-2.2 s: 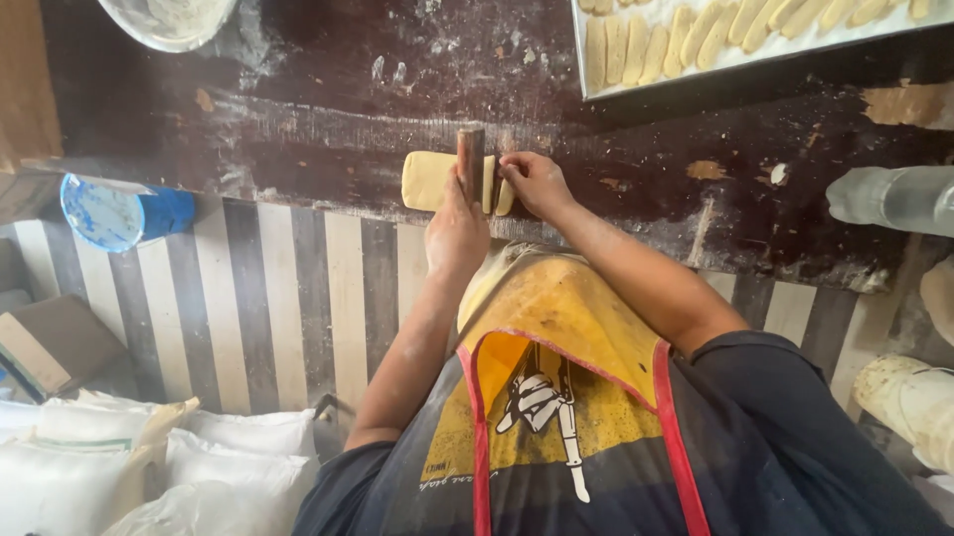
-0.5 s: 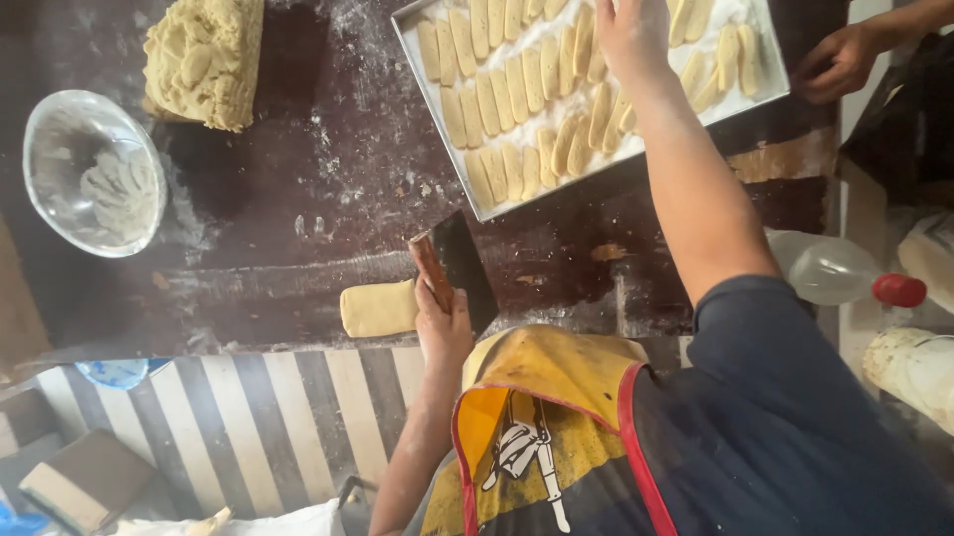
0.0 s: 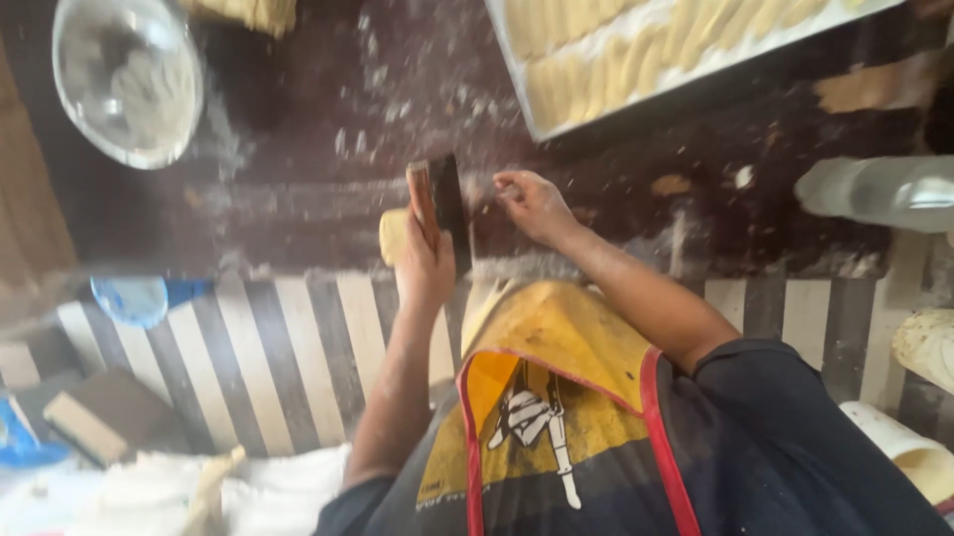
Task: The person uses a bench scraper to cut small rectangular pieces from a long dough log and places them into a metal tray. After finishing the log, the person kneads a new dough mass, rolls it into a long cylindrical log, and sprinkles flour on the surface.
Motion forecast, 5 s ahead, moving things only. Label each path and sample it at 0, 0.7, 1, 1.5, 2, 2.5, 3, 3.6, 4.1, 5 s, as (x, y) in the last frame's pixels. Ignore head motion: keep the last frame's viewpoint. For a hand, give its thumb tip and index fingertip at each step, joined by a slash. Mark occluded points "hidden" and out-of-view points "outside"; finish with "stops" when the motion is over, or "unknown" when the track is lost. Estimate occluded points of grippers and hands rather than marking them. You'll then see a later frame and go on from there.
bench scraper with wooden handle: (440, 205) (448, 182) (444, 147) (435, 204) (439, 147) (436, 203) (498, 201) (427, 199) (444, 179) (440, 199)
cut dough strips: hidden hidden hidden (470, 221) (478, 234) (515, 187) hidden hidden hidden hidden
left hand: (447, 235)/(414, 204) (458, 212)/(424, 180) (452, 182)/(418, 144) (446, 243)/(414, 206) (445, 182)/(417, 145) (442, 228)/(407, 205) (501, 223)/(467, 190) (436, 234)/(406, 197) (455, 210)/(424, 176) (449, 238)/(418, 204)
right hand: (499, 192)/(498, 175) (462, 191)/(460, 175) (465, 185)/(464, 181) (461, 193)/(461, 180) (456, 204)/(458, 185) (520, 183)/(517, 167) outside (481, 212)/(478, 185) (459, 197)/(459, 187) (452, 194)/(452, 173)

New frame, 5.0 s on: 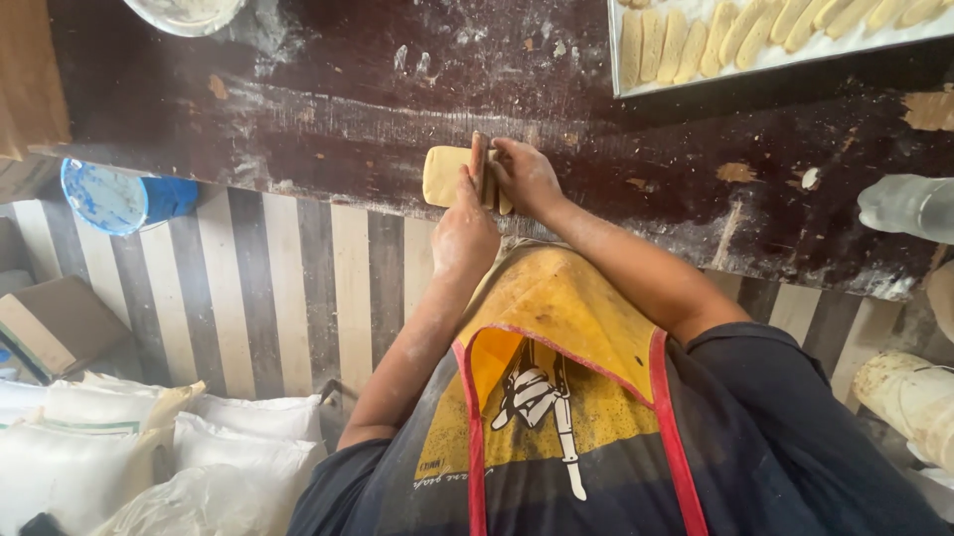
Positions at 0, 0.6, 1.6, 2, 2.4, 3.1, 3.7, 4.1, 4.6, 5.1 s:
bench scraper with wooden handle: (480, 165) (464, 156) (594, 201) (559, 191) (477, 174) (501, 120) (480, 171) (504, 117) (499, 182) (531, 192)
cut dough strips: hidden hidden hidden hidden hidden hidden (505, 202) (521, 212) (593, 158) hidden
left hand: (483, 209)/(456, 167) (471, 191)/(435, 150) (587, 226)/(561, 179) (555, 217)/(528, 173) (479, 215)/(445, 170) (502, 161)/(474, 113) (485, 215)/(456, 171) (509, 158)/(486, 105) (499, 207)/(467, 167) (530, 218)/(498, 185)
right hand: (492, 162)/(495, 140) (510, 180)/(511, 168) unknown

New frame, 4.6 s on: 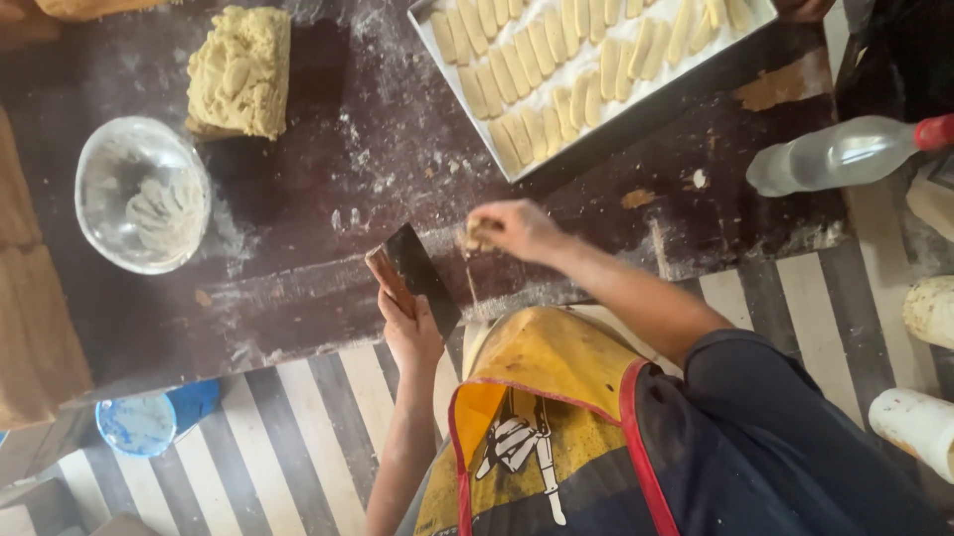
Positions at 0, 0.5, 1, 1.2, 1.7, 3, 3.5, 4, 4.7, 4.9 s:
bench scraper with wooden handle: (413, 278) (442, 276) (392, 276) (398, 267) (391, 220) (376, 250) (441, 269) (475, 260) (398, 272) (396, 272)
cut dough strips: hidden hidden hidden hidden hidden (438, 273) (504, 209) hidden hidden hidden
left hand: (420, 298)/(383, 278) (449, 297)/(415, 281) (407, 299)/(367, 276) (411, 299)/(370, 272) (410, 249)/(372, 225) (400, 274)/(362, 257) (448, 287)/(412, 267) (482, 278)/(448, 256) (414, 301)/(376, 279) (414, 303)/(373, 276)
right hand: (473, 231)/(469, 219) (559, 17)/outside (445, 271)/(438, 248) (427, 270)/(420, 242) (421, 260)/(415, 248) (429, 261)/(423, 248) (506, 204)/(500, 189) (578, 25)/(572, 3) (441, 265)/(433, 243) (424, 269)/(415, 247)

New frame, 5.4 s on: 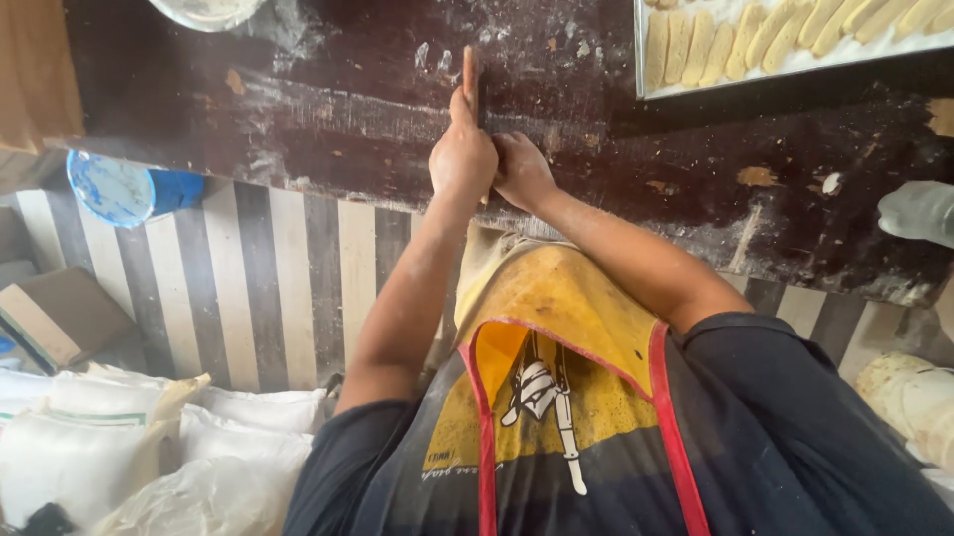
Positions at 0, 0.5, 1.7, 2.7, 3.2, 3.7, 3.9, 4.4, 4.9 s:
bench scraper with wooden handle: (473, 89) (460, 147) (494, 167) (452, 159) (467, 153) (453, 137) (453, 154) (460, 96) (438, 172)
cut dough strips: hidden (492, 181) (595, 130) hidden hidden hidden hidden hidden hidden
left hand: (477, 140)/(453, 94) (465, 190)/(435, 146) (494, 196)/(463, 157) (459, 190)/(424, 146) (475, 187)/(439, 143) (471, 169)/(430, 135) (460, 196)/(427, 153) (473, 146)/(441, 108) (447, 200)/(407, 165)
right hand: (485, 166)/(484, 149) (489, 154)/(491, 146) (601, 125)/(599, 105) (511, 173)/(509, 147) (482, 155)/(481, 144) (492, 146)/(490, 148) (484, 154)/(484, 145) (477, 161)/(475, 143) (498, 166)/(493, 152)

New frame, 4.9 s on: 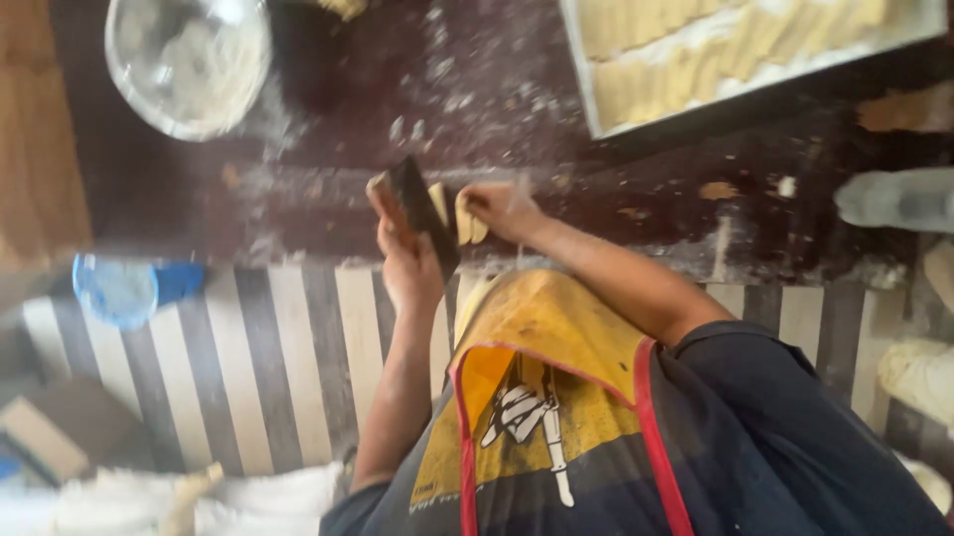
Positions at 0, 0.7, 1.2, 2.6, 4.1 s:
bench scraper with wooden handle: (413, 213) (530, 207) (521, 215) (445, 159) (426, 214)
cut dough strips: (470, 220) (766, 21) hidden hidden hidden
left hand: (424, 237)/(384, 210) (527, 235)/(500, 199) (519, 242)/(488, 206) (453, 192)/(418, 155) (435, 236)/(397, 208)
right hand: (469, 202)/(464, 190) (779, 22)/(783, 1) (637, 90)/(634, 76) (465, 203)/(463, 188) (482, 207)/(482, 194)

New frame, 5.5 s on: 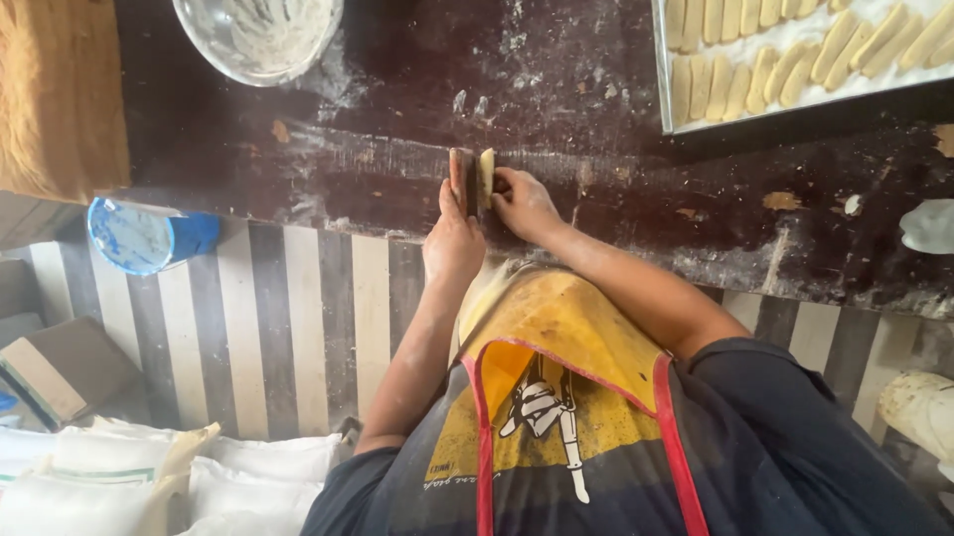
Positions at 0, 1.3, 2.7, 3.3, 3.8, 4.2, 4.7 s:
bench scraper with wooden handle: (464, 183) (494, 163) (425, 175) (456, 227) (413, 242) (363, 216) (363, 216)
flat dough log: (486, 177) (547, 179) (534, 177) (638, 4) hidden hidden hidden
left hand: (471, 220)/(437, 179) (493, 191)/(457, 156) (425, 202)/(392, 166) (439, 232)/(420, 202) (391, 212)/(363, 201) outside outside
right hand: (493, 194)/(493, 169) (550, 156)/(547, 148) (537, 189)/(529, 174) outside (570, 25)/outside outside outside

